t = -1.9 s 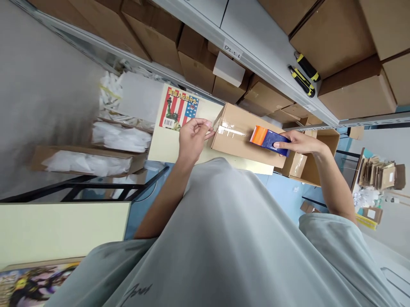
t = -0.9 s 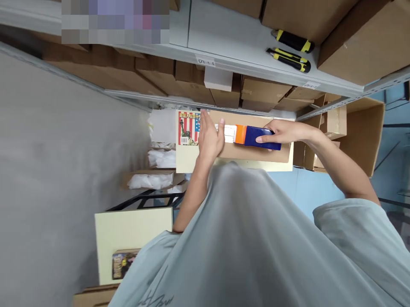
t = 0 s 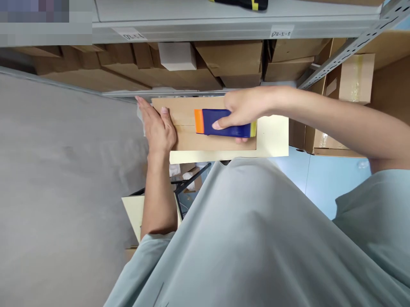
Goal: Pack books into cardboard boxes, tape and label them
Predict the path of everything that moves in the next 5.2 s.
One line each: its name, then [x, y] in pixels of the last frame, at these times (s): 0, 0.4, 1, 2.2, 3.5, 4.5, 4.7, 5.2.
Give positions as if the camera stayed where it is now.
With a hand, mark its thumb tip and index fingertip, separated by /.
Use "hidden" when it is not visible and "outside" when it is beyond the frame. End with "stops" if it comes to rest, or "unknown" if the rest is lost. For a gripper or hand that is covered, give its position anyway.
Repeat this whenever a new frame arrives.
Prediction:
orange and blue tape dispenser: [223, 123] [301, 122] [300, 125] outside outside stops
left hand: [167, 106]/[142, 97] [167, 109]/[142, 99] [168, 113]/[144, 98] [156, 42]/outside [160, 116]/[176, 110] [169, 139]/[184, 140] [168, 129]/[183, 131] [135, 114]/[166, 115]
right hand: [211, 127]/[223, 128] [293, 120]/[317, 127] [299, 134]/[313, 134] outside [243, 117]/[251, 111] [238, 148]/[247, 139] [239, 134]/[247, 133] [249, 122]/[246, 121]

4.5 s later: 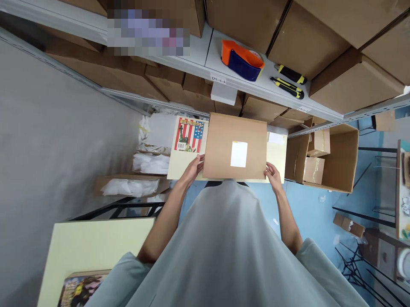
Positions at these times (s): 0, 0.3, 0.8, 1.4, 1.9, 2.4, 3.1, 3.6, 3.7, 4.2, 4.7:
brown cardboard box: [236, 148] [235, 151] [240, 146] [244, 143] stops
book with American flag cover: [190, 135] [190, 135] [190, 135] [190, 135] [190, 135] [190, 135] [185, 135] [186, 137] [190, 137] [182, 131] [202, 143]
translucent bubble wrap bag: [161, 130] [161, 130] [161, 130] [161, 130] [161, 130] [161, 130] [166, 129] [169, 128] [180, 130] [185, 132] [194, 144]
left hand: [200, 153]/[208, 157] [197, 144]/[204, 149] [188, 128]/[203, 133] [204, 139]/[210, 142] [199, 139]/[192, 136] [183, 139]/[182, 142] unknown
right hand: [263, 169]/[264, 163] [262, 159]/[261, 159] [280, 151]/[268, 150] [281, 155]/[267, 154] [283, 155]/[282, 157] [290, 154]/[290, 153] [196, 143]/[202, 140] [204, 143]/[204, 144] [203, 143]/[202, 144] [190, 141]/[190, 139] [214, 156]/[198, 148]

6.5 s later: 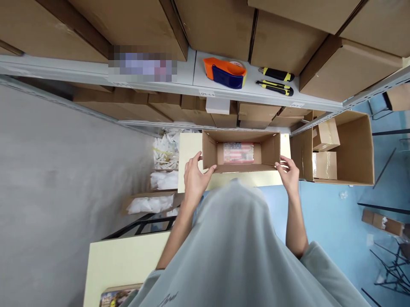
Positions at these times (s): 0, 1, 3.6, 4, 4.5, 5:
brown cardboard box: [241, 151] [241, 146] [217, 156] stops
orange and blue tape dispenser: [225, 72] [225, 72] hidden [224, 98] [232, 141] [224, 160]
left hand: [213, 166]/[202, 151] [226, 165]/[225, 159] [222, 83]/[226, 69] [218, 122]/[215, 116] [224, 160]/[223, 157] [204, 153]/[201, 146]
right hand: [276, 162]/[278, 156] [268, 123]/[267, 125] unknown

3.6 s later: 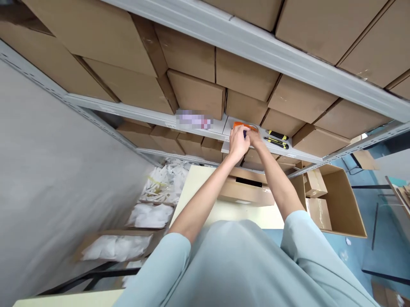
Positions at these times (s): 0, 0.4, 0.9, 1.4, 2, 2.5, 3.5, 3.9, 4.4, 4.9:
orange and blue tape dispenser: hidden [246, 146] [249, 175] [241, 189] [245, 188] [255, 194] [253, 179] [247, 178] [240, 178] [241, 180]
left hand: [245, 137]/[249, 131] [239, 160]/[238, 156] [241, 189]/[239, 186] [235, 179]/[232, 174] [239, 180]/[235, 180] [231, 193]/[240, 194] [225, 178]/[222, 179] [221, 177]/[219, 179] stops

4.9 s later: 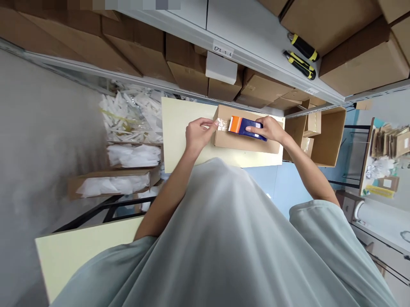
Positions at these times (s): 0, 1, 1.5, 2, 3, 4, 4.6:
orange and blue tape dispenser: [247, 128] [246, 130] [301, 141] [298, 139] [284, 145] hidden [263, 38]
right hand: [242, 127]/[260, 131] [235, 130]/[242, 126] [301, 142]/[303, 143] [296, 141]/[298, 141] [278, 144]/[283, 147] unknown

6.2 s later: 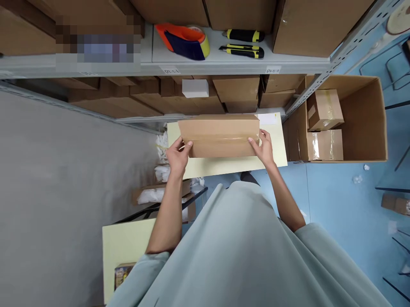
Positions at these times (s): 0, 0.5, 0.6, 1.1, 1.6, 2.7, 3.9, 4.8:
brown cardboard box: [220, 136] [226, 148] [225, 149] [213, 140] stops
orange and blue tape dispenser: [183, 41] [183, 41] [183, 41] [183, 41] [177, 34] [239, 166] [285, 180] [263, 152]
left hand: [194, 140]/[190, 136] [209, 177]/[204, 170] [209, 177]/[204, 170] [193, 164]/[188, 159] [187, 104]/[178, 90] [240, 183]/[239, 179] [238, 204]/[239, 205] [222, 161]/[220, 159]
right hand: [249, 137]/[255, 129] [250, 176]/[251, 169] [248, 176]/[249, 170] [235, 167]/[235, 160] [183, 51]/[180, 35] [239, 179]/[237, 178] [288, 189]/[295, 185] [266, 160]/[269, 159]

